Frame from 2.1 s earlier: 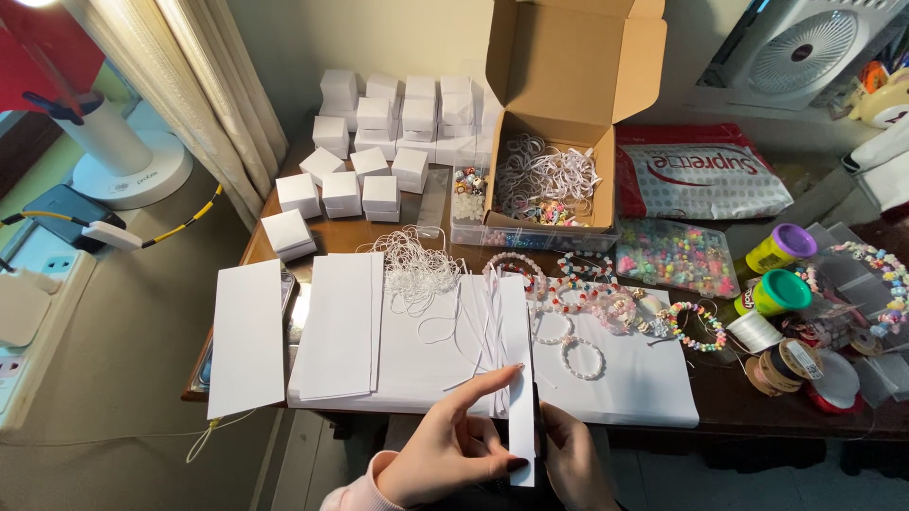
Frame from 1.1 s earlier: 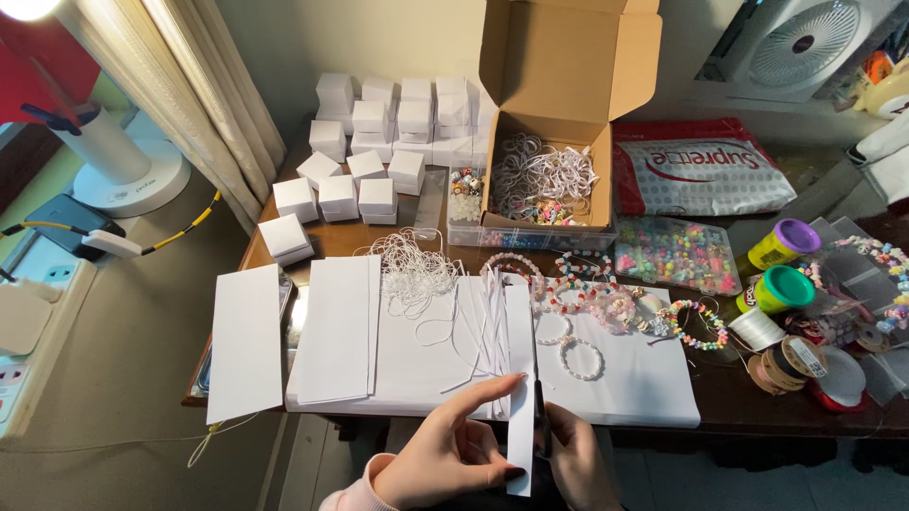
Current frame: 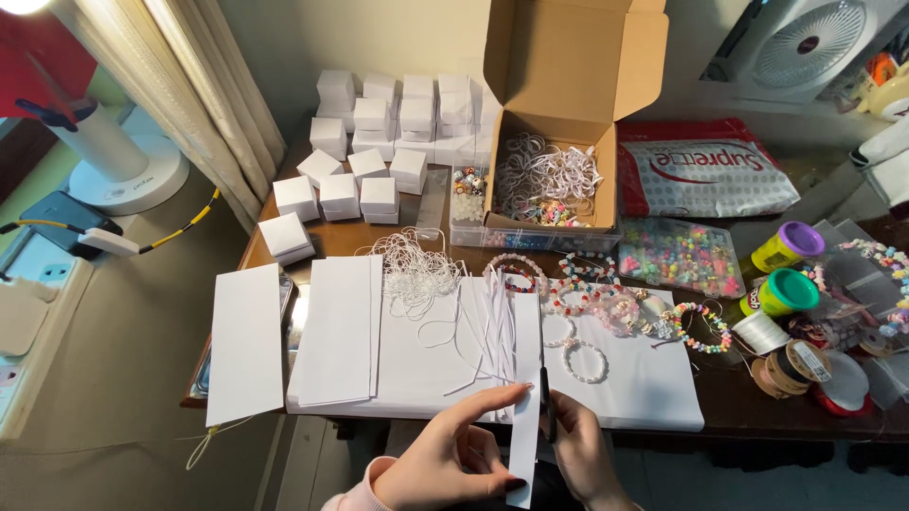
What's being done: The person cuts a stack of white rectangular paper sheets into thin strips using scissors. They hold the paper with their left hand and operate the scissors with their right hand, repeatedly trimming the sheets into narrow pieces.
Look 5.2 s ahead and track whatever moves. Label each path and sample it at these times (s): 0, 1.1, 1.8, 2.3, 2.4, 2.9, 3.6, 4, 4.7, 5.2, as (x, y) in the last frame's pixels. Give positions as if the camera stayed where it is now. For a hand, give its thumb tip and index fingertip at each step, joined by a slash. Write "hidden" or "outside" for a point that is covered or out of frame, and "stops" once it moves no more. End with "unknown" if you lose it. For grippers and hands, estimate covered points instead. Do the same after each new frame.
black-handled scissors: (545, 397) (499, 422) (515, 438) (515, 439) (514, 439) (511, 439) (503, 439) (504, 433) (509, 433) (512, 434)
long narrow piece of white paper: (527, 397) (413, 316) (447, 321) (449, 318) (450, 319) (445, 326) (436, 326) (447, 327) (470, 336) (476, 339)
left hand: (515, 482)/(523, 392) (450, 387)/(420, 324) (479, 397)/(451, 329) (481, 396)/(454, 328) (481, 396)/(453, 328) (471, 398)/(447, 330) (463, 401)/(441, 332) (471, 407)/(449, 333) (491, 413)/(474, 337) (499, 419)/(480, 336)
right hand: (535, 405)/(530, 415) (506, 463)/(517, 479) (517, 476)/(529, 483) (514, 472)/(544, 483) (514, 467)/(543, 483) (510, 472)/(531, 491) (497, 469)/(522, 488) (499, 468)/(520, 483) (500, 458)/(512, 476) (501, 455)/(515, 477)

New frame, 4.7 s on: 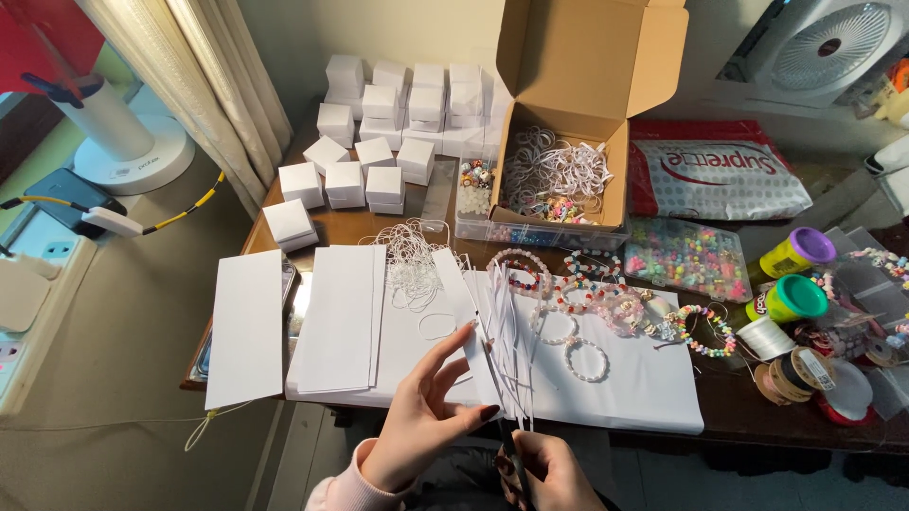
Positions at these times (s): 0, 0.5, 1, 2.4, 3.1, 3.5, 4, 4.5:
long narrow piece of white paper: (470, 331) (476, 334) (480, 336) (491, 348) (486, 346) (489, 348) stops
left hand: (489, 409)/(474, 332) (496, 415)/(481, 331) (501, 420)/(483, 331) (502, 429)/(490, 332) (487, 379)/(477, 331) (484, 376)/(478, 336) (485, 380)/(475, 334) (488, 383)/(479, 341)
right hand: (496, 453)/(507, 471) (497, 450)/(510, 472) (500, 447)/(509, 470) (502, 445)/(498, 454) (500, 444)/(507, 463) (501, 444)/(505, 459) stops

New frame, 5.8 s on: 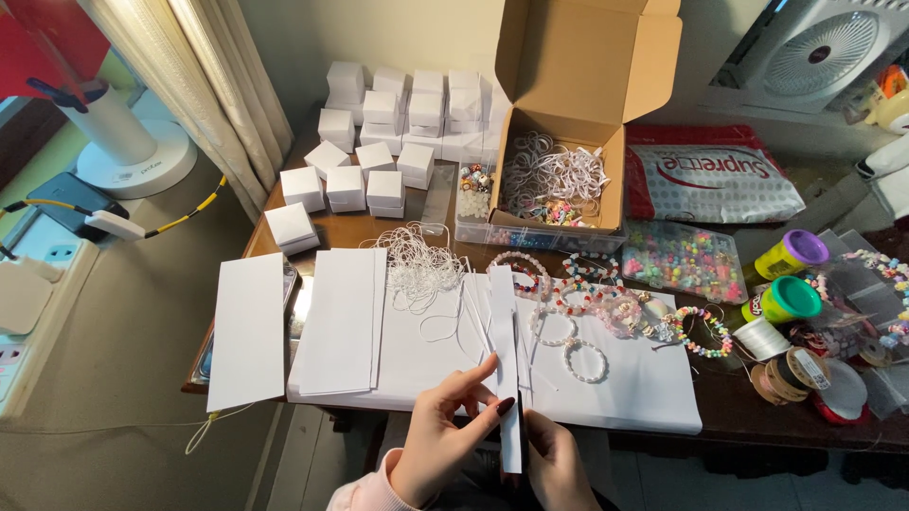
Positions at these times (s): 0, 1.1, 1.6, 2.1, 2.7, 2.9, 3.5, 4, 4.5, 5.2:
black-handled scissors: (521, 419) (520, 415) (522, 413) (526, 401) (525, 383) (526, 373) (510, 401) (494, 434) stops
long narrow piece of white paper: (506, 368) (506, 369) (508, 374) (512, 381) (506, 381) (505, 380) (461, 339) (443, 336) (438, 324) (444, 324)
left hand: (500, 406)/(493, 357) (500, 409)/(496, 361) (501, 412)/(499, 363) (503, 417)/(502, 369) (498, 413)/(500, 367) (494, 412)/(495, 367) (455, 371)/(448, 333) (444, 362)/(428, 328) (445, 357)/(424, 325) (451, 359)/(431, 327)
right hand: (508, 418)/(504, 444) (505, 416)/(510, 435) (507, 417)/(503, 422) (512, 407)/(509, 422) (517, 397)/(518, 419) (519, 385)/(523, 412) (504, 436)/(518, 444) (495, 485)/(506, 487) stops

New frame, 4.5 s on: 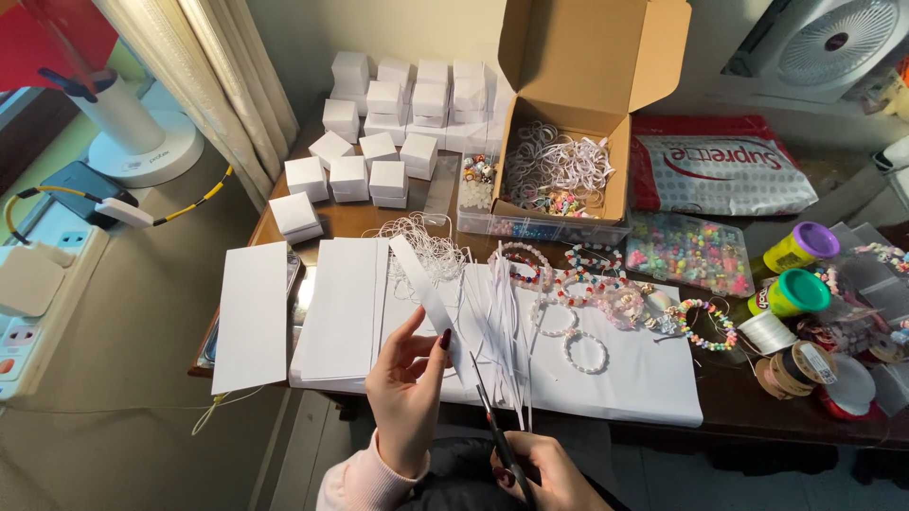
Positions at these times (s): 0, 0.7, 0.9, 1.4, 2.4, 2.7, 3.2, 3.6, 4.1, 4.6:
black-handled scissors: (493, 423) (493, 423) (494, 423) (500, 422) (501, 422) (501, 421) (504, 419) (506, 418) (507, 413) (510, 412)
long narrow piece of white paper: (438, 312) (443, 312) (444, 312) (466, 329) (468, 330) (469, 329) (473, 330) (476, 329) (483, 331) (486, 330)
left hand: (444, 345)/(423, 313) (449, 347)/(430, 315) (449, 346)/(431, 313) (461, 359)/(451, 316) (468, 363)/(455, 319) (466, 363)/(453, 319) (474, 367)/(463, 322) (477, 370)/(466, 326) (484, 376)/(475, 330) (487, 381)/(480, 334)
right hand: (492, 472)/(503, 475) (496, 470)/(502, 474) (498, 467)/(505, 474) (494, 454)/(512, 469) (494, 455)/(507, 466) (494, 452)/(505, 469) (494, 448)/(510, 465) (495, 443)/(508, 462) (498, 439)/(508, 460) (500, 434)/(508, 460)

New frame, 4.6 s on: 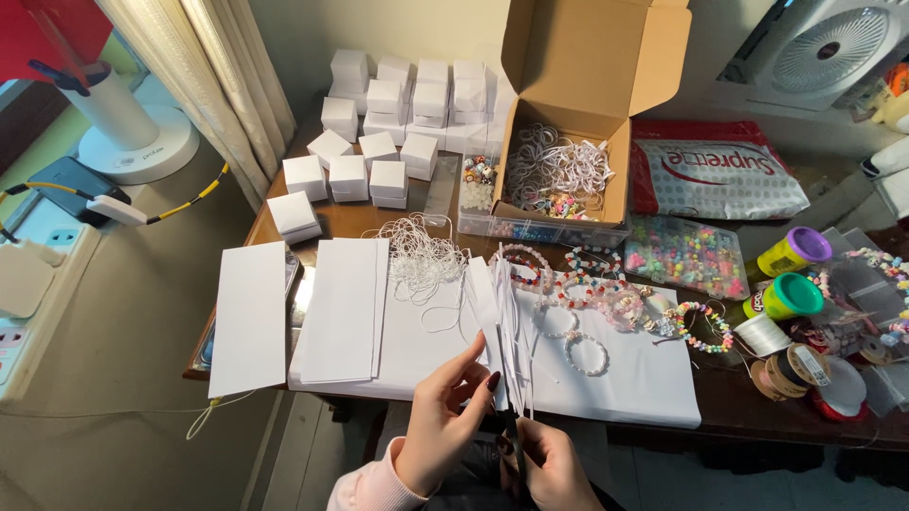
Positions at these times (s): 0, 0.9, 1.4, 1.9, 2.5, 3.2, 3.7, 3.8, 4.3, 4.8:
black-handled scissors: (511, 413) (516, 416) (517, 412) (517, 411) (518, 408) (520, 409) (523, 406) (523, 407) (527, 404) (524, 394)
long narrow piece of white paper: (489, 331) (501, 336) (502, 336) (501, 337) (506, 336) (506, 341) (510, 347) (510, 347) (516, 355) (507, 346)
left hand: (490, 382)/(483, 335) (500, 394)/(495, 347) (500, 398)/(500, 350) (500, 399)/(499, 353) (500, 401)/(493, 345) (503, 407)/(502, 353) (503, 413)/(505, 358) (504, 413)/(508, 359) (511, 423)/(516, 368) (496, 408)/(494, 356)
right hand: (501, 435)/(509, 461) (503, 430)/(507, 448) (505, 426)/(508, 444) (502, 420)/(505, 439) (502, 411)/(510, 442) (506, 420)/(511, 442) (508, 415)/(510, 432) (509, 412)/(515, 441) (507, 415)/(510, 427) (516, 416)/(510, 432)

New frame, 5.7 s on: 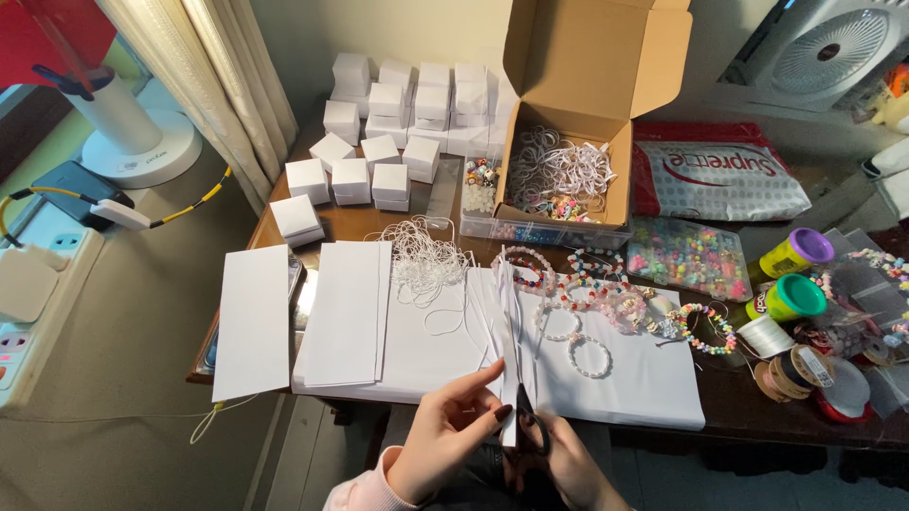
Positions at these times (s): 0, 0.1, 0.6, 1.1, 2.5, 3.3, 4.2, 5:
black-handled scissors: (523, 399) (531, 394) (547, 381) (548, 380) (538, 382) (534, 368) (531, 349) (505, 415)
long narrow piece of white paper: (508, 355) (515, 360) (531, 377) (533, 376) (527, 371) (522, 360) (515, 348) (474, 330)
left hand: (501, 412)/(502, 364) (506, 420)/(511, 369) (514, 440)/(526, 384) (512, 441)/(525, 382) (513, 435)/(522, 373) (507, 423)/(518, 365) (500, 402)/(505, 352) (476, 361)/(459, 316)
right hand: (519, 413)/(508, 449) (529, 403)/(514, 444) (537, 389)/(535, 422) (533, 388)/(524, 419) (518, 391)/(523, 409) (518, 374)/(522, 396) (524, 363)/(528, 386) (508, 454)/(518, 469)

